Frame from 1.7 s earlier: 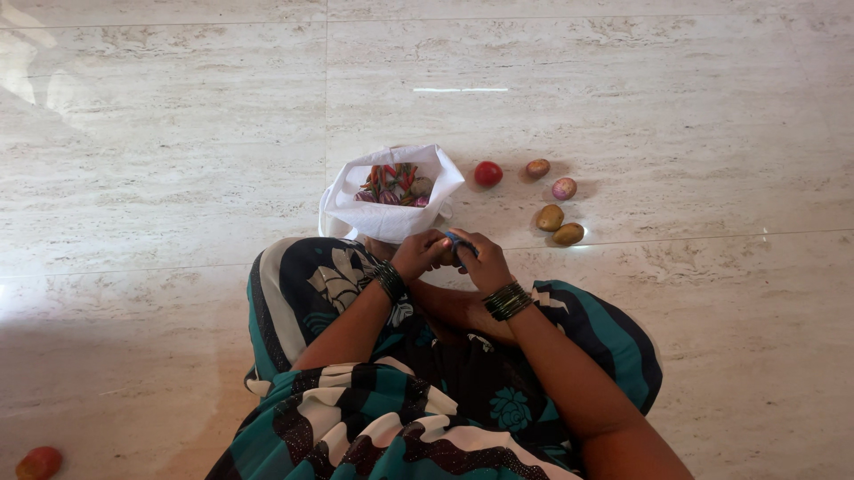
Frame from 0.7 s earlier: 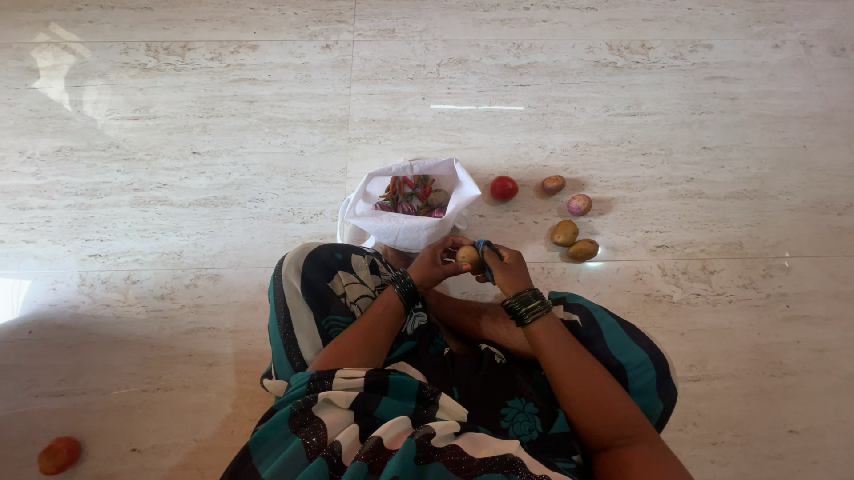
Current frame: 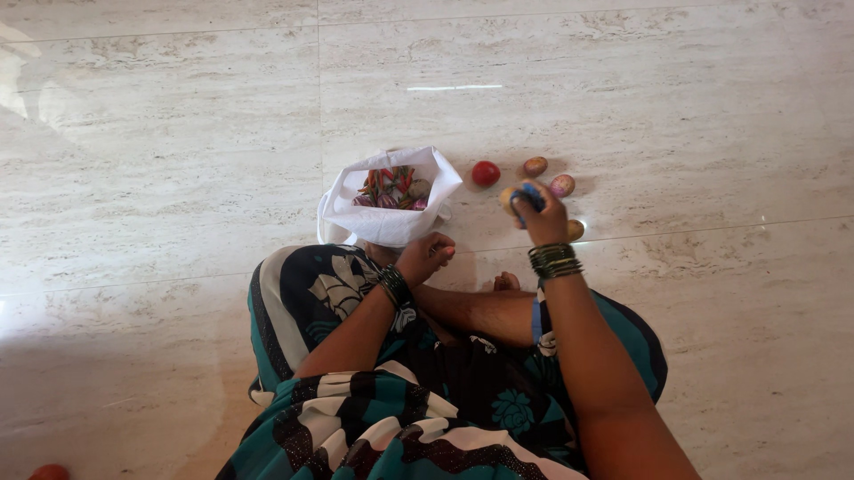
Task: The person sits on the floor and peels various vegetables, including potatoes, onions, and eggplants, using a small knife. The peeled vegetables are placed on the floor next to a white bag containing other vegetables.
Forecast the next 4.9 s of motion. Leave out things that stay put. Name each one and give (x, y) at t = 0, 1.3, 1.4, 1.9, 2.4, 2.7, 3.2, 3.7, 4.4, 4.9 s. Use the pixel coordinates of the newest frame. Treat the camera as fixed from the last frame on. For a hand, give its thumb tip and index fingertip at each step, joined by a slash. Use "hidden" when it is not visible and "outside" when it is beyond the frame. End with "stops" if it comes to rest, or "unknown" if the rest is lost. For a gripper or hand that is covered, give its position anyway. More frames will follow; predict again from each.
blue cloth: (530, 197) (663, 186) (655, 183) (542, 215) (482, 231) (437, 239) (457, 239) (441, 250) (435, 244) (448, 246)
yellow-brown potato: (510, 199) (586, 213) stops
round greyish mottled vegetable: hidden hidden hidden (415, 183) (427, 225) (435, 231) (435, 227) (429, 227) (436, 228) (442, 249)
left hand: (451, 251)/(450, 247) (422, 198)/(420, 187) (423, 197)/(415, 177) (419, 190)/(410, 169) (418, 232)/(423, 205) (432, 243)/(440, 223) (425, 233)/(432, 217) (411, 221)/(428, 221) (421, 222)/(436, 228) (437, 237)/(444, 241)
right hand: (517, 200)/(523, 183) (665, 188)/(675, 177) (659, 183)/(665, 170) (544, 215)/(541, 203) (489, 235)/(479, 220) (456, 247)/(438, 233) (460, 242)/(452, 221) (452, 256)/(441, 234) (450, 252)/(437, 236) (461, 249)/(450, 231)

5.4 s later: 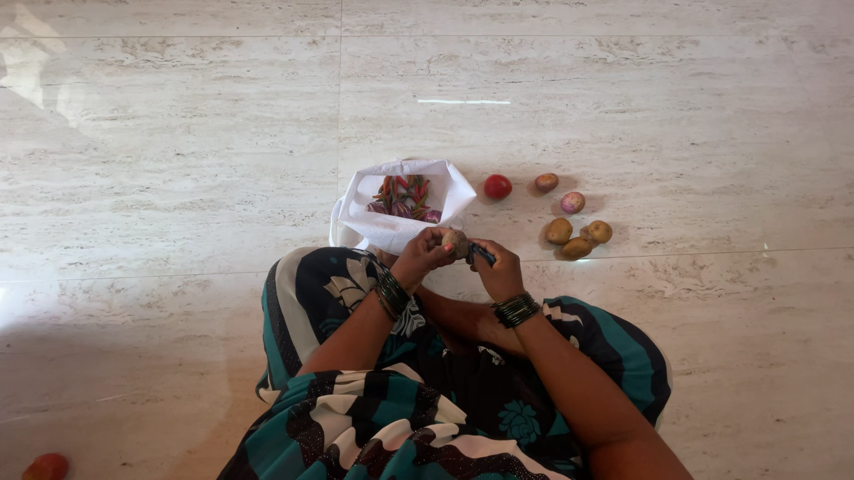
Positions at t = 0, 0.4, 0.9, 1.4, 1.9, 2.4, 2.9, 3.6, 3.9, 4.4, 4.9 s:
blue cloth: (479, 253) (483, 252) (486, 243) (457, 246) (470, 250) (459, 253) (464, 257) (469, 248) (465, 256) (474, 250) (478, 246)
left hand: (448, 244)/(450, 234) (454, 252)/(451, 229) (452, 250)/(456, 236) (447, 240)/(456, 244) (443, 241)/(444, 233) (439, 235)/(446, 243) (452, 249)/(458, 252) (457, 256)/(454, 242) stops

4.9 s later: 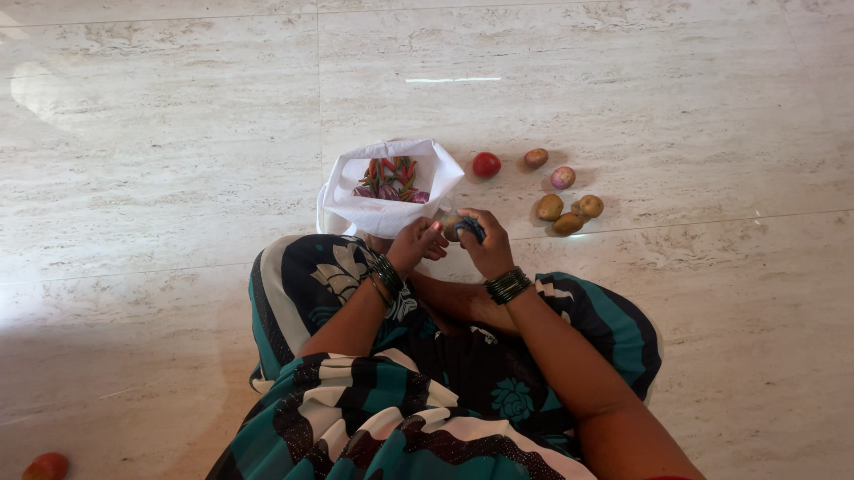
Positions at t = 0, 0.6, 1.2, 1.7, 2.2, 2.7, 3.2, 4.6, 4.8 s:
blue cloth: (470, 229) (473, 239) (531, 185) (508, 140) (560, 137) (559, 196) (448, 243) (456, 237) (467, 230)
round greyish mottled vegetable: (451, 227) (460, 235) (518, 182) (511, 154) (505, 126) stops
small purple striped eggplant: hidden hidden hidden hidden hidden (397, 191) (437, 215) (437, 220) (443, 225)
left hand: (441, 228)/(440, 230) (454, 253)/(447, 224) (417, 196)/(405, 192) (409, 214)/(396, 202) (408, 212)/(382, 189) (406, 191)/(386, 184) (418, 207)/(430, 213) (435, 219)/(441, 212) (442, 226)/(442, 209)
right hand: (460, 231)/(461, 212) (471, 225)/(457, 221) (519, 184)/(528, 168) (508, 148)/(511, 122) (561, 139)/(558, 119) (565, 194)/(556, 174) (461, 248)/(449, 228) (461, 242)/(457, 214) (471, 234)/(464, 209)

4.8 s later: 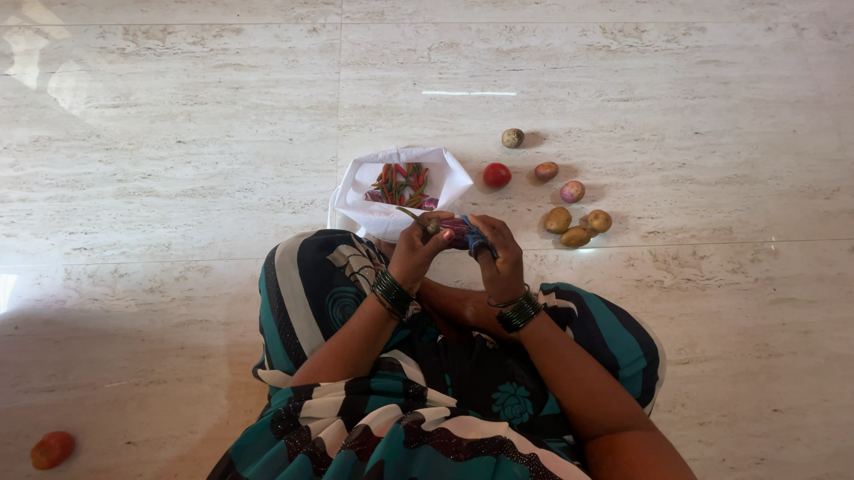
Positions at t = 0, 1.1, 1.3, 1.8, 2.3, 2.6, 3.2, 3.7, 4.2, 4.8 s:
blue cloth: (475, 237) (480, 237) (485, 239) (475, 243) (485, 241) (476, 239) (459, 248) (466, 247) stops
left hand: (451, 233)/(451, 217) (457, 241)/(455, 220) (459, 244)/(456, 219) (456, 233)/(459, 225) (459, 242)/(454, 221) (438, 224)/(441, 212) (435, 227)/(439, 233) (448, 245)/(444, 235) (418, 223)/(441, 240) (431, 233)/(445, 242)
right hand: (479, 242)/(473, 216) (485, 239)/(476, 216) (485, 234)/(473, 217) (474, 250)/(472, 220) (481, 234)/(470, 220) (478, 243)/(471, 220) (469, 253)/(457, 227) stops

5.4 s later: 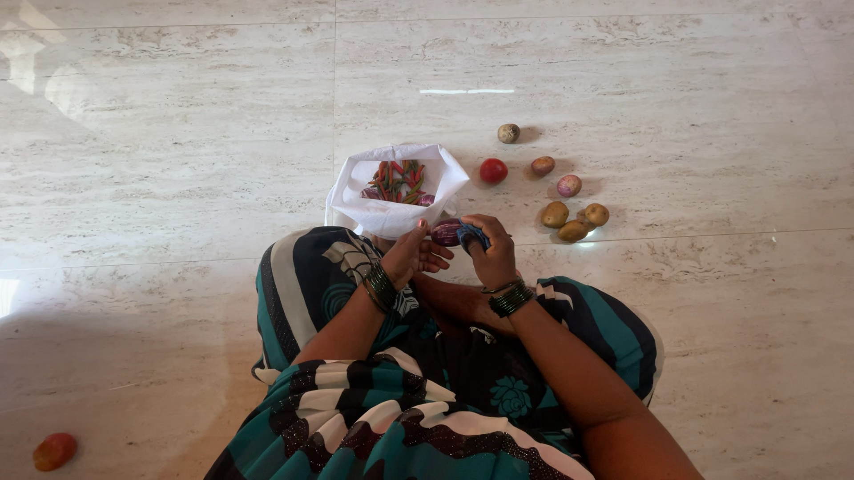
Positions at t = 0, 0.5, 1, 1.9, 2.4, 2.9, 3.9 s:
blue cloth: (471, 236) (462, 240) (466, 240) (474, 237) (480, 238) (507, 226) (529, 213)
small purple striped eggplant: (447, 233) (445, 238) (442, 240) (449, 240) (445, 227) (498, 214) (531, 204)
left hand: (421, 219)/(444, 235) (435, 230)/(448, 236) (449, 249)/(448, 226) (450, 246)/(451, 231) (441, 236)/(431, 219) (448, 209)/(444, 208) (396, 216)/(385, 201)
right hand: (470, 240)/(465, 218) (462, 244)/(456, 221) (464, 241)/(457, 222) (470, 238)/(465, 223) (476, 240)/(471, 224) (492, 228)/(502, 205) (522, 215)/(533, 192)

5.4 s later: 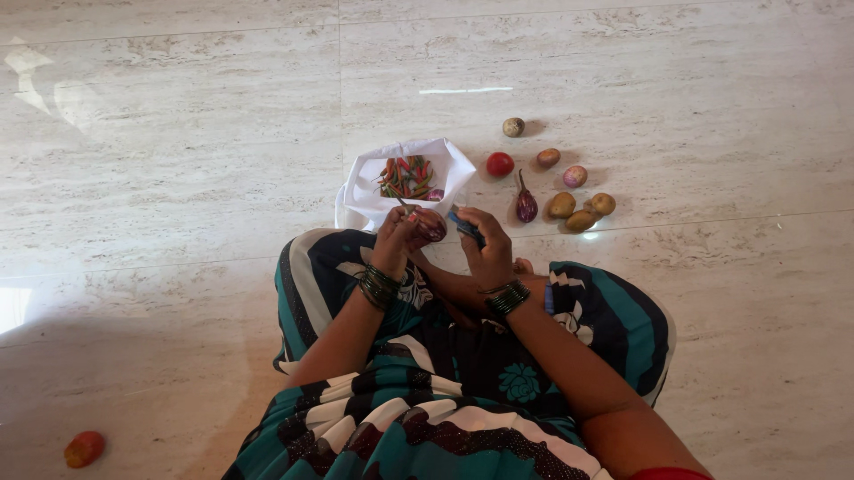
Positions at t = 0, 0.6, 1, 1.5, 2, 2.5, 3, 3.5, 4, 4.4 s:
blue cloth: (464, 224) (454, 232) (465, 229) (456, 238) (462, 236) (453, 240) (462, 233) (457, 237) (439, 253) (445, 249)
small purple striped eggplant: (428, 225) (438, 231) (446, 233) (437, 234) (448, 237) (437, 230) (442, 232) (429, 224) (429, 247) (433, 252)
left hand: (411, 219)/(415, 211) (428, 227)/(438, 221) (428, 224)/(437, 223) (431, 227)/(440, 230) (434, 230)/(438, 226) (435, 226)/(442, 231) (440, 233)/(443, 228) (426, 221)/(424, 214) (418, 215)/(439, 237) (431, 222)/(442, 241)
right hand: (465, 236)/(463, 215) (456, 241)/(454, 218) (464, 234)/(460, 215) (451, 243)/(450, 220) (464, 233)/(456, 217) (452, 250)/(445, 223) (459, 236)/(456, 216) (457, 242)/(451, 224) (438, 259)/(432, 235) (447, 258)/(436, 232)

